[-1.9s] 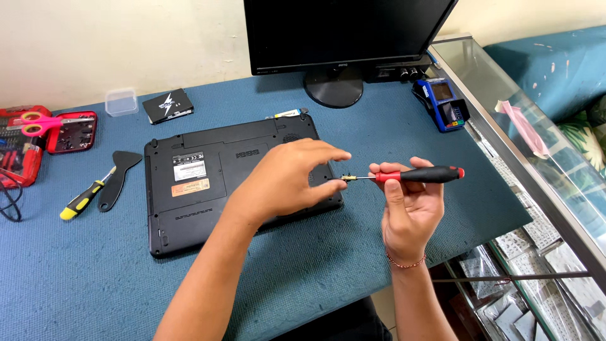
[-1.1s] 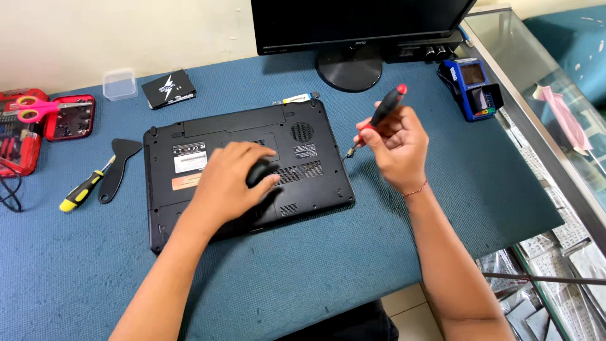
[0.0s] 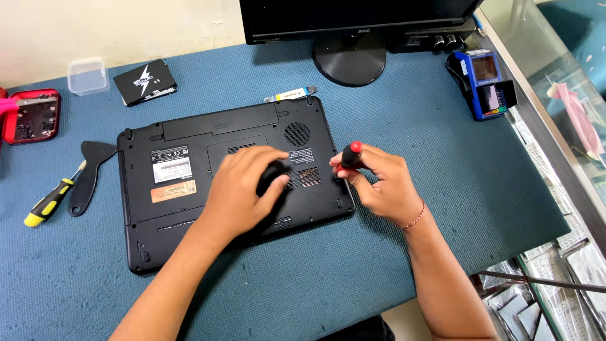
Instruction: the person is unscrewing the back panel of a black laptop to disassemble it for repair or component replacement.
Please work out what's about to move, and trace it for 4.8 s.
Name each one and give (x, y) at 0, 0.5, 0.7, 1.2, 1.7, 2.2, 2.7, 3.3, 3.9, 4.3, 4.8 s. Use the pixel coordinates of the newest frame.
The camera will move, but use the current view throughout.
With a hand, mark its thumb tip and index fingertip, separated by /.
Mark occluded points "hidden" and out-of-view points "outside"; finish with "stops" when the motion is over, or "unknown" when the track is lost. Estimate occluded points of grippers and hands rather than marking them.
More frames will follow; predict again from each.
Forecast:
red and black screwdriver: (347, 162) (357, 156) (379, 149) (373, 116) (367, 115) (349, 127) (358, 125) (358, 127) (344, 123) (359, 124) (400, 95)
left hand: (286, 178)/(287, 157) (351, 159)/(369, 124) (323, 184)/(331, 155) (318, 199)/(316, 146) (318, 201)/(316, 147) (318, 200)/(314, 147) (357, 120)/(379, 97) (340, 139)/(348, 98) (319, 173)/(324, 130) (311, 170)/(316, 129) (177, 146)/(182, 126)
right hand: (336, 170)/(336, 167) (351, 168)/(351, 165) (354, 164)/(361, 149) (362, 123)/(375, 107) (354, 123)/(361, 108) (334, 137)/(346, 124) (338, 136)/(349, 130) (343, 132)/(344, 131) (338, 126)/(339, 120) (361, 112)/(368, 106) (387, 94)/(385, 87)

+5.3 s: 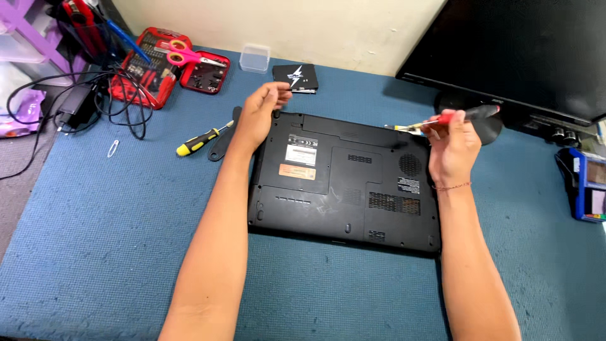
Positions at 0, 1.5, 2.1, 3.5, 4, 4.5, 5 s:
red and black screwdriver: (451, 117) (548, 122) (551, 129) (280, 110) (274, 112) (263, 119) (270, 119)
black laptop: (347, 181) (367, 188) (368, 197) (334, 206) stops
left hand: (281, 94)/(294, 87) (174, 51)/(216, 37) (163, 71)/(196, 80) (249, 124)/(248, 125) (246, 113)/(245, 114) (266, 106)/(275, 105) (281, 107)/(259, 102)
right hand: (463, 116)/(446, 116) (576, 118)/(549, 116) (579, 120)/(550, 122) (266, 116)/(268, 110) (263, 120)/(268, 113) (260, 133)/(268, 124) (266, 136)/(273, 129)

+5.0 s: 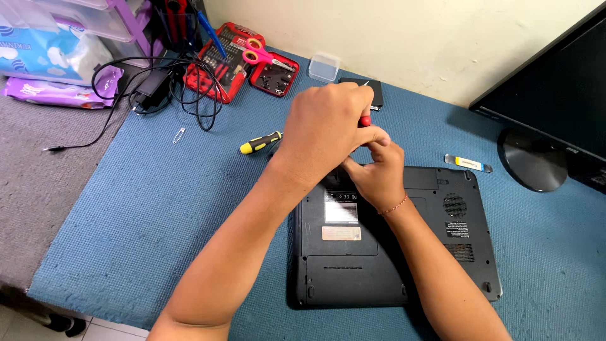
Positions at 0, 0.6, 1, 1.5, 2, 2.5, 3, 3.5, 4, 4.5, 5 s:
left hand: (379, 132)/(360, 125) (367, 122)/(380, 126) (383, 131)/(344, 123) (362, 126)/(368, 126) (396, 133)/(350, 110) (357, 127)/(365, 120) (394, 126)/(357, 110) (378, 129)/(359, 126) (378, 130)/(388, 122) (377, 133)/(362, 125) (373, 136)/(364, 133)
right hand: (338, 154)/(348, 147) (347, 149)/(344, 151) (333, 154)/(344, 149) (346, 153)/(344, 139) (341, 152)/(351, 150) (338, 158)/(344, 135) (338, 152)/(349, 138) (335, 159)/(345, 142) (349, 153)/(358, 131) (338, 156)/(349, 148) (332, 163)/(340, 144)

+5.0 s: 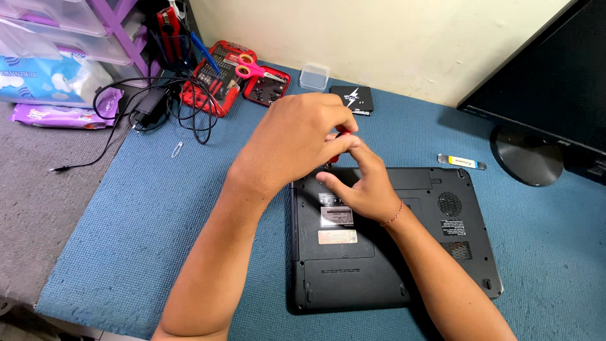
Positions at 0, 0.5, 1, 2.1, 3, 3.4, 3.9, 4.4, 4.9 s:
red and black screwdriver: (336, 150) (341, 145) (342, 145) (442, 126) (440, 142) (471, 151) (511, 135) (473, 136) (459, 146)
left hand: (354, 139)/(346, 137) (355, 142)/(366, 126) (361, 130)/(342, 125) (372, 120)/(376, 114) (379, 128)/(381, 124) (396, 150)/(402, 132) (400, 199)/(415, 156) (402, 191)/(401, 166) (473, 157)/(484, 128)
right hand: (321, 168)/(327, 148) (338, 159)/(334, 155) (332, 156)/(338, 152) (419, 127)/(443, 111) (419, 131)/(440, 135) (443, 144)/(475, 144) (495, 138)/(510, 124) (460, 143)/(473, 126) (447, 151)/(467, 146)

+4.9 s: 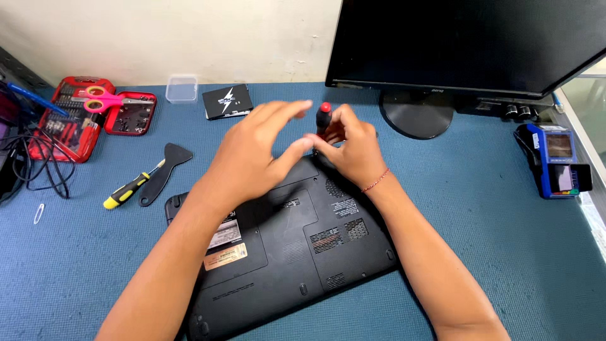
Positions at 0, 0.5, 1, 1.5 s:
left hand: (305, 144)/(308, 111) (334, 116)/(331, 114) (331, 151)/(321, 129) (312, 167)/(310, 157)
right hand: (312, 136)/(329, 126) (309, 142)/(328, 132) (311, 138)/(317, 130) (307, 133)/(316, 121)

